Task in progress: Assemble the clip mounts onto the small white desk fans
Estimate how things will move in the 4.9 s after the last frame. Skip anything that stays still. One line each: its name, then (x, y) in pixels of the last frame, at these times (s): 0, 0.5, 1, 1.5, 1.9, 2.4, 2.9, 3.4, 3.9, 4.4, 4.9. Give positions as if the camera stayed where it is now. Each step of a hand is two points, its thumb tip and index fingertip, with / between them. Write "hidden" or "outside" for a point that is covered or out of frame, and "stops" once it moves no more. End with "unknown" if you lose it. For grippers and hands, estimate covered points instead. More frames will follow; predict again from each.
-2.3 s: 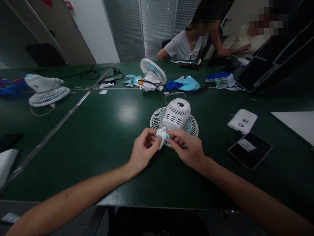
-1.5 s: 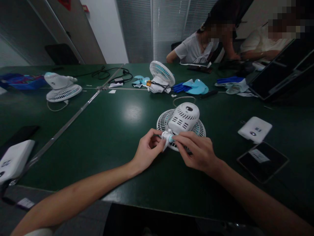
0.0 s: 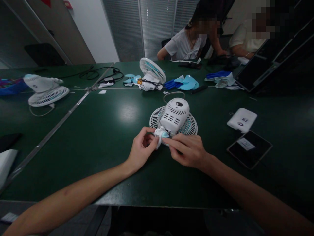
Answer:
right hand: (173, 145)/(165, 140) (175, 145)/(165, 138) (174, 143)/(165, 137) (173, 144)/(165, 139) (175, 138)/(169, 134) (175, 138)/(168, 133) (175, 140)/(168, 135) (176, 141)/(168, 137) (175, 142)/(167, 139) (175, 139)/(167, 137) (174, 143)/(164, 138)

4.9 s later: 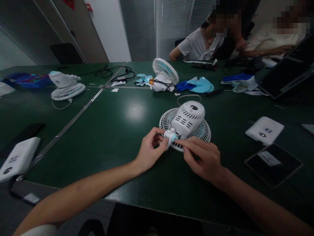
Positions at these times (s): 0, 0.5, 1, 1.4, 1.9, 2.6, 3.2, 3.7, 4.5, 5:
small white desk fan with vented motor housing: (186, 123) (186, 123) (186, 123) (186, 123) (186, 123) (147, 104) (108, 95) stops
white plastic clip mount: (169, 137) (169, 137) (169, 136) (169, 136) (165, 138) (126, 111) hidden hidden hidden hidden
small teal knob: (175, 137) (174, 138) (174, 137) (174, 138) (172, 137) (126, 106) hidden hidden hidden hidden
left hand: (169, 141)/(166, 135) (169, 141)/(166, 136) (169, 140)/(166, 135) (168, 141)/(166, 130) (171, 144)/(171, 131) (131, 108)/(132, 104) (103, 104)/(101, 99) (112, 104)/(115, 102) (117, 103)/(116, 100) (120, 105)/(121, 102)
right hand: (186, 149)/(176, 142) (185, 149)/(176, 143) (184, 148)/(176, 143) (183, 148)/(175, 143) (183, 148)/(175, 143) (184, 147)/(176, 142) (183, 145)/(175, 142) (182, 146)/(174, 143) (181, 146)/(173, 144) (179, 147)/(172, 145)

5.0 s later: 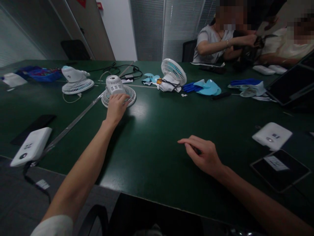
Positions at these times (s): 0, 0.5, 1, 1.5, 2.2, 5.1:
small white desk fan with vented motor housing: (118, 91) (118, 91) (118, 92) (145, 98) (192, 124) (190, 124)
white plastic clip mount: hidden (129, 111) (129, 111) (140, 113) (169, 143) (166, 129)
left hand: (128, 102)/(130, 99) (127, 99)/(127, 94) (116, 101)/(111, 96) (141, 108)/(137, 103) (173, 130)/(173, 124) (172, 131)/(170, 126)
right hand: (187, 145)/(179, 143) (186, 145)/(179, 143) (186, 146)/(178, 143) (185, 146)/(178, 143) (180, 153)/(174, 148) unknown

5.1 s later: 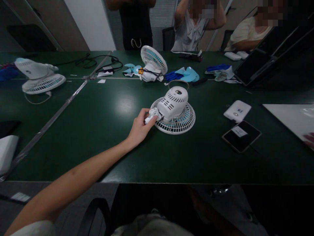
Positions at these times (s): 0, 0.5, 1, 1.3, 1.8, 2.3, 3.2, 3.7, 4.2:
small white desk fan with teal cap and power cord: (40, 77) (40, 77) (40, 77) (40, 77) (40, 77) (43, 71) (46, 79) (45, 80) (49, 78)
left hand: (157, 118)/(154, 114) (156, 118)/(154, 115) (135, 107)/(137, 106) (53, 86)/(37, 87) (59, 91)/(50, 96) (92, 106)/(94, 108) (65, 93)/(50, 86) (40, 85)/(34, 88) (60, 72)/(55, 69)

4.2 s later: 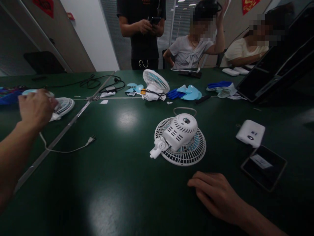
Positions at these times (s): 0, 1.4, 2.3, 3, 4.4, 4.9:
small white desk fan with teal cap and power cord: (52, 105) (46, 110) stops
white plastic clip mount: (156, 151) (154, 149) (160, 151) (163, 155) stops
left hand: (63, 99)/(58, 97) (158, 154)/(159, 143) (160, 159)/(162, 148) (164, 168)/(165, 153) stops
right hand: (200, 188)/(190, 187) (166, 170)/(158, 160) (178, 161)/(170, 152) (179, 162)/(170, 156) (179, 162)/(174, 157) (179, 160)/(174, 156)

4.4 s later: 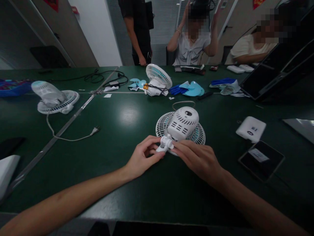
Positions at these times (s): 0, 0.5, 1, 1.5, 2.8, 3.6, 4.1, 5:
small white desk fan with vented motor housing: (181, 128) (181, 128) (181, 128) (181, 129) (182, 128) (181, 128) (130, 102) (93, 98)
white plastic clip mount: (163, 145) (164, 145) (164, 145) (163, 145) (163, 146) (163, 140) (112, 110) (99, 116)
left hand: (164, 155)/(165, 143) (164, 155)/(165, 143) (164, 155)/(165, 143) (164, 155)/(165, 143) (70, 117)/(73, 111) (166, 145)/(170, 136) (116, 108)/(115, 104) (93, 105)/(88, 99)
right hand: (178, 151)/(173, 146) (178, 149)/(173, 145) (180, 153)/(172, 150) (177, 148)/(176, 148) (175, 148)/(174, 146) (179, 147)/(181, 156) (183, 145)/(181, 152) (182, 145)/(180, 152)

